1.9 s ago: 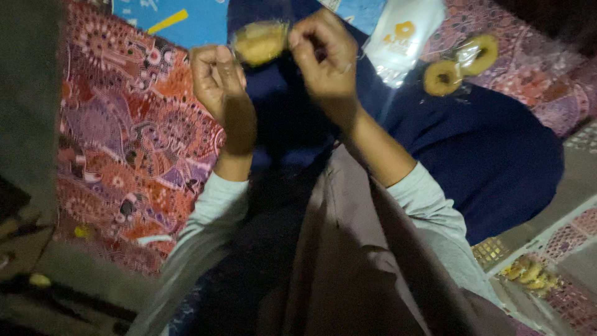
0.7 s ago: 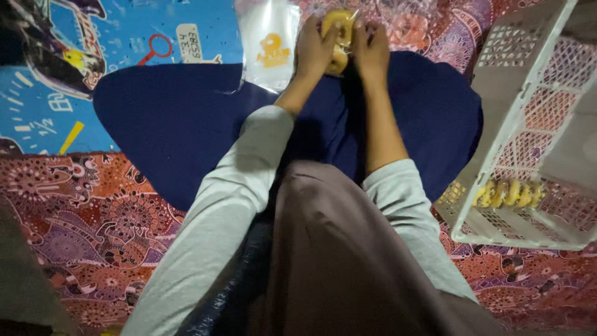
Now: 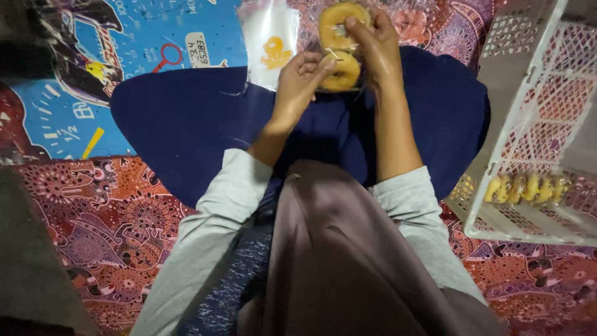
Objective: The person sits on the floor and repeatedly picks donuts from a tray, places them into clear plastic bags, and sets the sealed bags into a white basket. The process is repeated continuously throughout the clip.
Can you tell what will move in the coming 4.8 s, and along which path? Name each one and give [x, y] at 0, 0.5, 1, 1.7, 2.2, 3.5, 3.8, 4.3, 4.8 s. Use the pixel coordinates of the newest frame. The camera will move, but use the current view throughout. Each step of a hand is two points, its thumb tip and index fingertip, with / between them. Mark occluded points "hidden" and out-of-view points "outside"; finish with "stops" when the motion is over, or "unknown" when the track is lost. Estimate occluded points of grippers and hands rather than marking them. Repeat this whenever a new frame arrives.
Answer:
bagged yellow donut: [342, 25] [359, 27] [364, 71] [522, 168] hidden hidden hidden hidden hidden
bagged yellow donut: [340, 71] [328, 48] [329, 83] [513, 162] hidden hidden hidden hidden hidden
chocolate sprinkle donut: hidden hidden hidden hidden hidden hidden outside [105, 42] [136, 150]
clear plastic bag with yellow logo: hidden hidden hidden [284, 45] [277, 31] outside outside [116, 25] [139, 129]
left hand: [331, 64]/[325, 58] [319, 43]/[308, 21] [337, 61]/[342, 32] [269, 18]/[260, 10] [286, 24]/[284, 26] outside outside [200, 94]/[134, 51] [127, 118]/[130, 112]
right hand: [351, 20]/[356, 11] [366, 30]/[362, 16] [392, 65]/[402, 39] [527, 155]/[525, 159] [340, 31]/outside outside [130, 6]/outside [154, 41]/outside [142, 131]/[141, 123]

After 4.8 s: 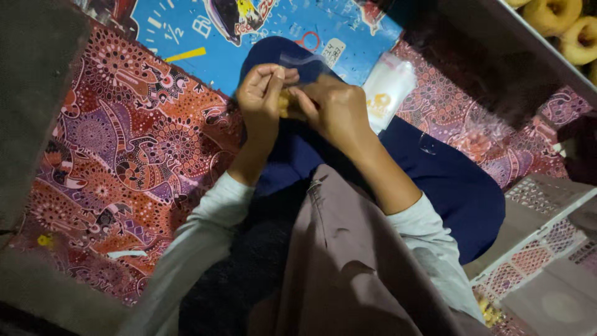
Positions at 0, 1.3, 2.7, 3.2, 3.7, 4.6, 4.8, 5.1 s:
chocolate sprinkle donut: [287, 101] [289, 94] [430, 122] stops
chocolate sprinkle donut: hidden hidden hidden hidden outside [354, 53] [310, 102] [306, 107]
clear plastic bag with yellow logo: [294, 86] [291, 85] hidden [430, 122] stops
clear plastic bag with yellow logo: hidden hidden [409, 87] outside outside [360, 53] [311, 95] [306, 105]
left hand: [280, 69]/[284, 66] [255, 63]/[264, 57] [412, 68]/[413, 48] outside outside [353, 85]/[357, 67] [298, 76]/[301, 70] [299, 81]/[301, 74]
right hand: [298, 89]/[302, 83] [308, 87]/[303, 76] [429, 71]/[430, 65] [402, 52]/[410, 26] outside [364, 71]/[367, 47] [316, 78]/[322, 81] [314, 85]/[312, 69]

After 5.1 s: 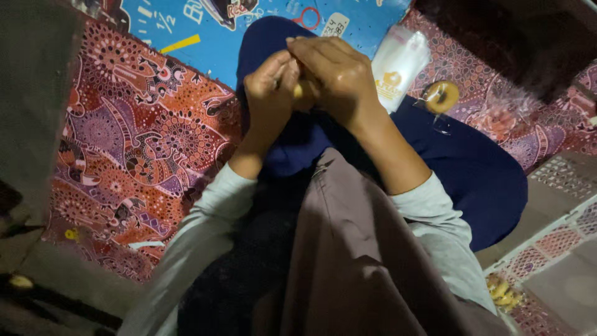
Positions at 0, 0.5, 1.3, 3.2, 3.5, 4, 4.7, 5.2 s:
chocolate sprinkle donut: [301, 91] [304, 86] [352, 75] hidden [451, 94] stops
chocolate sprinkle donut: hidden hidden hidden hidden outside outside [317, 60] [307, 89]
clear plastic bag with yellow logo: [301, 89] [306, 78] [350, 74] hidden [450, 96] stops
clear plastic bag with yellow logo: hidden hidden hidden outside outside [343, 0] [319, 52] [307, 77]
left hand: [294, 62]/[296, 54] [277, 59]/[273, 40] [344, 87]/[339, 85] outside outside [355, 67]/[350, 31] [301, 62]/[302, 54] [278, 52]/[283, 47]
right hand: [310, 66]/[305, 47] [311, 85]/[308, 65] [364, 76]/[376, 64] outside outside [357, 29]/outside [328, 45]/[324, 19] [323, 79]/[317, 70]

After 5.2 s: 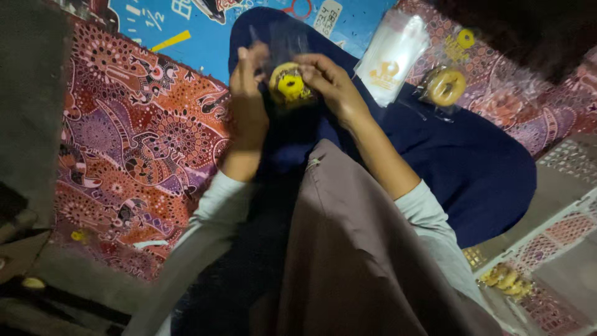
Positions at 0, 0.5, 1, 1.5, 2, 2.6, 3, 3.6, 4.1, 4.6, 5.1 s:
chocolate sprinkle donut: [290, 84] [290, 63] [466, 77] [514, 125] [520, 243] [536, 244] [536, 244] [536, 244] hidden hidden hidden
clear plastic bag with yellow logo: [289, 71] [286, 58] [465, 76] [509, 126] [520, 243] [536, 244] [536, 244] [536, 244] hidden hidden hidden
clear plastic bag with yellow logo: [461, 43] [461, 43] [480, 43] [495, 44] [506, 44] outside outside [478, 22] outside outside outside
left hand: [252, 48]/[259, 40] [269, 56]/[266, 76] [461, 67]/[443, 55] [469, 72]/[473, 68] [483, 12]/[492, 3] [520, 42]/[524, 34] outside outside outside outside outside
right hand: [307, 71]/[300, 61] [321, 58]/[322, 61] [464, 73]/[472, 67] [521, 134]/[519, 117] [525, 242]/[557, 255] [555, 55]/[558, 44] outside outside outside outside outside

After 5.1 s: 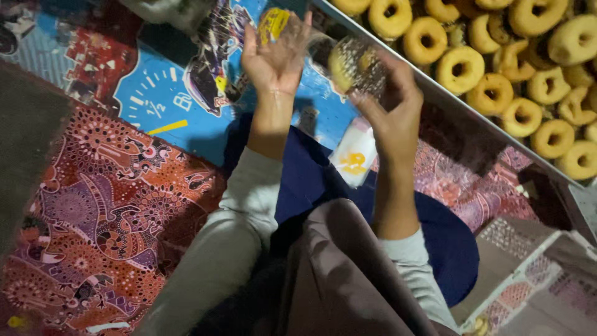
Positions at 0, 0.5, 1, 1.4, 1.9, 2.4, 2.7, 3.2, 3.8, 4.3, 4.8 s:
chocolate sprinkle donut: [357, 68] [331, 79] [357, 100] [349, 97] [354, 114] [357, 101] [348, 113] [288, 160] [290, 165] [273, 160] [286, 149]
clear plastic bag with yellow logo: [287, 33] [323, 56] [337, 56] [337, 67] [342, 87] [355, 89] [347, 109] [287, 149] [292, 155] [275, 152] [286, 147]
left hand: [248, 21]/[277, 10] [285, 33]/[312, 21] [312, 37]/[318, 26] [340, 63]/[344, 54] [303, 50]/[312, 52] [343, 85]/[364, 76] [354, 167]/[348, 123] [271, 149]/[275, 150] [273, 148]/[275, 142] [239, 142]/[261, 138] [265, 153]/[265, 161]
right hand: [350, 80]/[378, 41] [338, 100]/[356, 70] [356, 117]/[377, 89] [344, 113]/[363, 80] [354, 130]/[372, 100] [352, 117]/[377, 93] [349, 133]/[363, 103] [293, 156]/[301, 159] [302, 144]/[306, 131] [291, 159]/[286, 147] [312, 151]/[309, 154]

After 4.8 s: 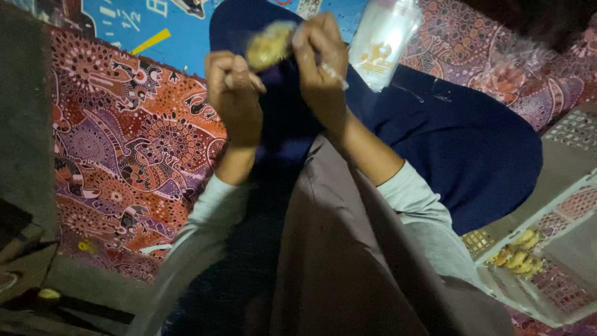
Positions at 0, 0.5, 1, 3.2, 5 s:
chocolate sprinkle donut: [270, 47] [428, 39] hidden [446, 48] [446, 48]
clear plastic bag with yellow logo: [270, 45] [428, 39] hidden [446, 48] [446, 48]
clear plastic bag with yellow logo: hidden hidden [402, 12] outside outside
left hand: [237, 58]/[243, 70] [391, 7]/outside outside outside outside
right hand: [302, 43]/[300, 49] [459, 23]/[450, 20] outside unknown

